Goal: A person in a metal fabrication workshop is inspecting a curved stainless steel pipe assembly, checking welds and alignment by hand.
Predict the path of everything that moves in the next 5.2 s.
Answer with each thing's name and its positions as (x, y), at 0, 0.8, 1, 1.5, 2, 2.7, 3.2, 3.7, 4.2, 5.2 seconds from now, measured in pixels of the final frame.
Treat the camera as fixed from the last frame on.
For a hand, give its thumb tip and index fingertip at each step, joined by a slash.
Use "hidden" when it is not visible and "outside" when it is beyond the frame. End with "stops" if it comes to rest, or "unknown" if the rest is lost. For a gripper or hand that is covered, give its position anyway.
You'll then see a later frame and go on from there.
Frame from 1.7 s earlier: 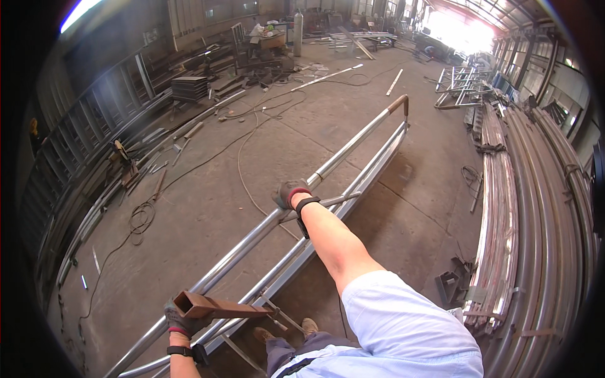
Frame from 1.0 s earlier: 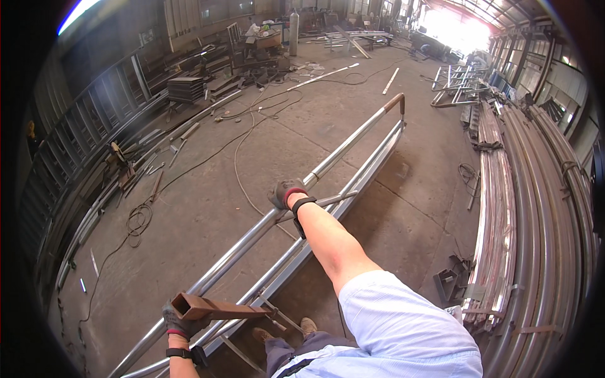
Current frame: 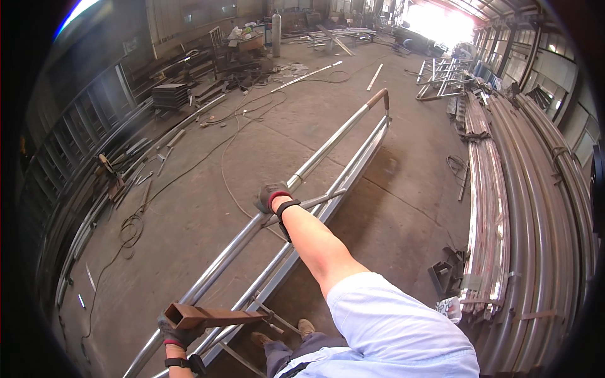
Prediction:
steel pipe railing assembly with rusty square post: (253, 227) (253, 226) (252, 227) (255, 226) (257, 225) (251, 231) (251, 232) (248, 234) (245, 240) (249, 234)
right hand: (261, 198)/(264, 197) (259, 202)/(264, 199) (261, 201)/(265, 199) (260, 200)/(264, 198) (259, 200)/(265, 195) (260, 197)/(268, 196) (260, 199)/(269, 197) (262, 201)/(262, 193) (266, 185)/(271, 185) (263, 201)/(264, 199)

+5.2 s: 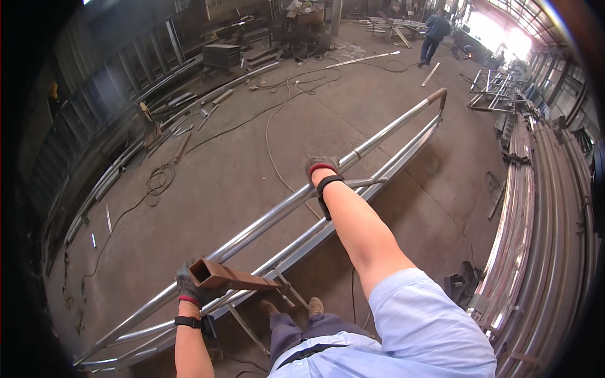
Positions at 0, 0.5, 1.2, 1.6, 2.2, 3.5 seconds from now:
right hand: (312, 171)/(314, 170) (307, 171)/(311, 171) (298, 166)/(315, 169) stops

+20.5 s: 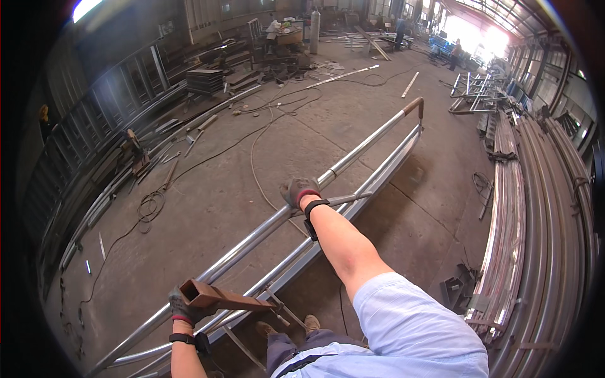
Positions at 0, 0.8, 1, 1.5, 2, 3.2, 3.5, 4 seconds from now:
steel pipe railing assembly with rusty square post: (276, 220) (261, 229) (252, 237) (252, 241) (252, 240) (269, 228) (272, 225) (276, 222)

